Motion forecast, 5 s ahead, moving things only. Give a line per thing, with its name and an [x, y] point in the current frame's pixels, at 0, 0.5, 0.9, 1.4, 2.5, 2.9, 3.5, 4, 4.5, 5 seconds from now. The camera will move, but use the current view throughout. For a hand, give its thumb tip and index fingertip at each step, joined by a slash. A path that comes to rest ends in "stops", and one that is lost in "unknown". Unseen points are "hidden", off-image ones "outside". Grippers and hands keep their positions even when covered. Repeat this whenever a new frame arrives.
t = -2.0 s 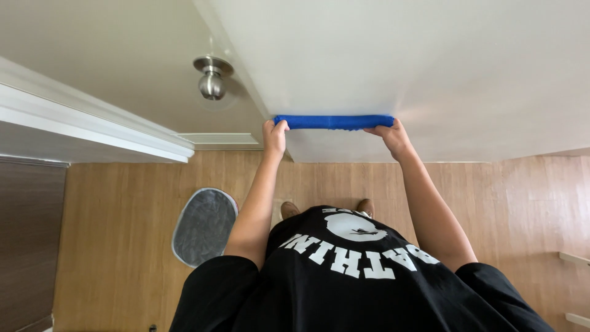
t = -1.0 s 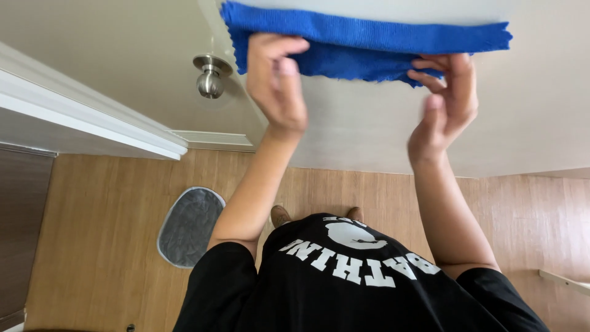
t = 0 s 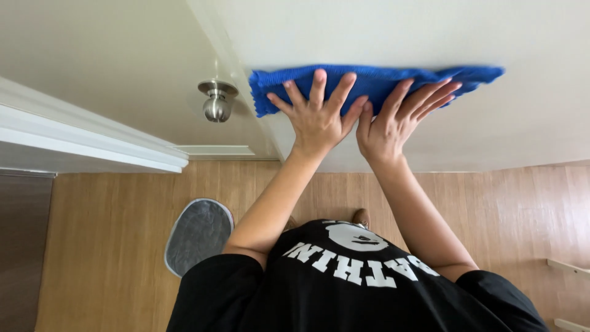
blue microfiber cloth: [371, 85] [375, 39] [383, 84] [415, 78] [488, 41] [520, 36] [503, 64] [546, 53] [468, 103] outside
left hand: [368, 99]/[353, 74] [378, 59]/[355, 13] [372, 99]/[364, 69] [400, 93]/[400, 65] [501, 55]/[518, 31] [514, 59]/[534, 30] [492, 74]/[497, 48] [541, 66]/[564, 39] [476, 111]/[491, 94] outside
right hand: [369, 99]/[413, 78] [381, 53]/[437, 13] [370, 97]/[416, 67] [399, 87]/[464, 54] [500, 47]/outside [506, 58]/outside [504, 71]/[585, 53] [532, 64]/outside [462, 108]/[517, 88] outside

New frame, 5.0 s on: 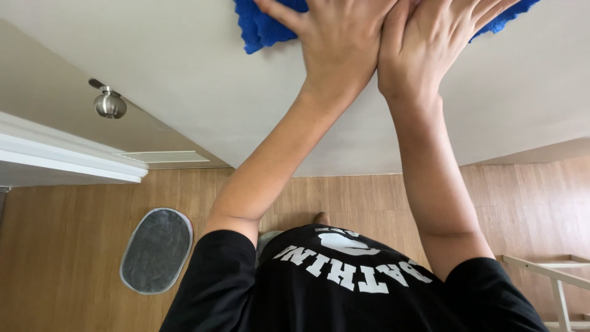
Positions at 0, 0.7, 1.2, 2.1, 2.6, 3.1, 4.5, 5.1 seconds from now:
blue microfiber cloth: [387, 5] [373, 63] [407, 23] [392, 34] [354, 103] [357, 75] [323, 64] [301, 114]
left hand: outside [393, 76]/[386, 54] unknown
right hand: outside [373, 73]/[421, 50] [418, 18]/outside [387, 38]/[443, 6] [346, 107]/[379, 94] [350, 75]/[393, 57] [310, 75]/[347, 51] [293, 116]/[321, 101]

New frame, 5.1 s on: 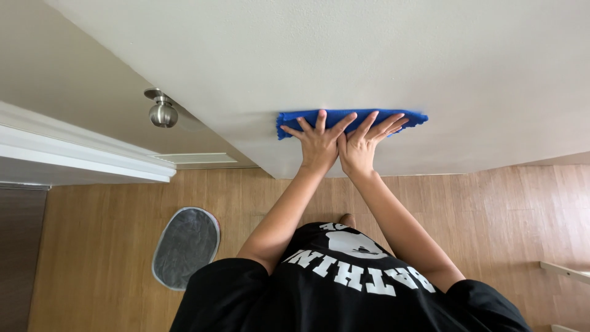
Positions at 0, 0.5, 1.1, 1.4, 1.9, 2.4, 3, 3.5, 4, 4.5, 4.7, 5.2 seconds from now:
blue microfiber cloth: [350, 121] [349, 85] [321, 124] [319, 83] [311, 118] [309, 122] [305, 121] [307, 125] [294, 93] [288, 128] [284, 125] [287, 94]
left hand: [347, 123]/[358, 112] [339, 93]/[349, 74] [315, 128]/[323, 114] [314, 89]/[314, 70] [303, 124]/[309, 112] [258, 131]/[284, 121] [256, 126]/[256, 139] [247, 123]/[272, 127] [207, 101]/[216, 101] [235, 133]/[232, 136] [228, 126]/[223, 131] [187, 108]/[217, 113]
right hand: [340, 122]/[375, 108] [336, 91]/[377, 65] [314, 128]/[338, 111] [311, 85]/[349, 61] [306, 121]/[329, 105] [341, 140]/[333, 123] [366, 107]/[328, 126] [355, 122]/[338, 125] [361, 101]/[358, 105] [331, 134]/[336, 131] [330, 123]/[337, 120] [366, 101]/[383, 107]

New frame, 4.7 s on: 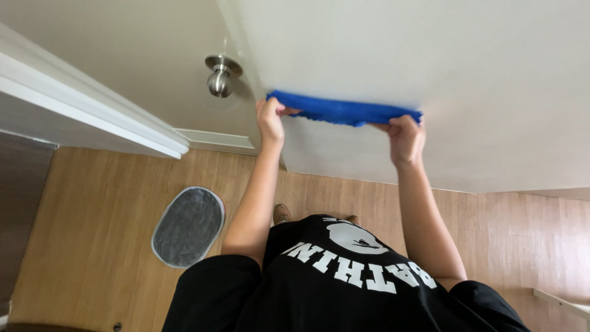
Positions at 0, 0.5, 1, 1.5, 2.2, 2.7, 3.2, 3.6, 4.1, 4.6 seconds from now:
blue microfiber cloth: [344, 111] [368, 77] [335, 120] [362, 78] [354, 100] [360, 111] [380, 104] [398, 101] [377, 122] [423, 94]
left hand: [286, 105]/[281, 108] [269, 76]/[296, 86] [281, 119]/[289, 125] [283, 74]/[299, 83] [285, 92]/[301, 99] [298, 107]/[309, 114] [313, 100]/[326, 108] [326, 99]/[339, 109] [324, 117]/[333, 125] [343, 93]/[355, 102]
right hand: [391, 116]/[399, 113] [438, 97]/[457, 104] [379, 131]/[384, 132] [423, 98]/[434, 90] [410, 108]/[419, 108] [409, 122]/[409, 122] [429, 115]/[437, 118] [455, 117]/[462, 116] [425, 132]/[428, 133] [481, 111]/[486, 114]

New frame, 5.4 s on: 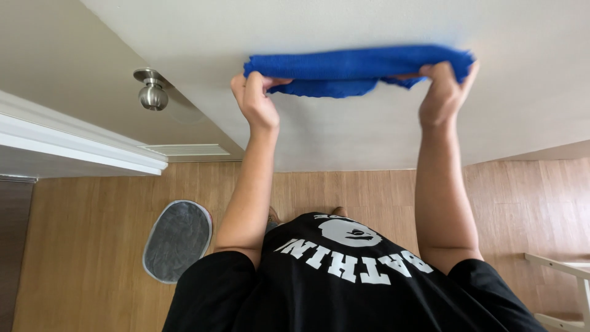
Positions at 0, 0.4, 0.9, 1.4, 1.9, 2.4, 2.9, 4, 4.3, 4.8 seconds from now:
blue microfiber cloth: [358, 69] [347, 96] [341, 101] [393, 51] [356, 113] [399, 48] [357, 113] [393, 80] [401, 69] [449, 15]
left hand: [271, 80]/[292, 81] [280, 105]/[280, 115] [291, 98]/[288, 116] [298, 55]/[279, 79] [300, 116]/[298, 129] [304, 56]/[311, 76] [302, 119]/[302, 131] [316, 87]/[312, 102] [316, 75]/[319, 90] [318, 5]/[321, 40]
right hand: [425, 74]/[433, 69] [402, 103]/[411, 101] [397, 98]/[400, 95] [481, 59]/[495, 73] [405, 115]/[412, 113] [478, 58]/[500, 56] [410, 113]/[418, 113] [465, 85]/[480, 86] [484, 66]/[487, 68] [562, 10]/outside

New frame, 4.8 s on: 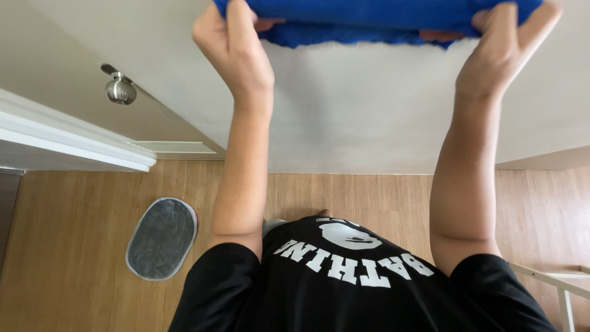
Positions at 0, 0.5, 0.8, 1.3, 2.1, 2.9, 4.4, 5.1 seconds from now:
blue microfiber cloth: [376, 16] [345, 84] [392, 7] [345, 89] [372, 40] [373, 45] [406, 53] [445, 19]
left hand: outside/[247, 35] [268, 88]/[280, 98] [250, 27]/[266, 48] [269, 93]/[276, 107] [262, 54]/[278, 63] [266, 55]/[278, 67] [309, 63]/[311, 74] outside/[325, 31]
right hand: [494, 16]/outside [412, 90]/[426, 92] [505, 12]/[508, 12] [411, 96]/[425, 97] [461, 55]/[478, 58] [458, 54]/[478, 56] [508, 64]/[498, 80] [550, 16]/[569, 23]

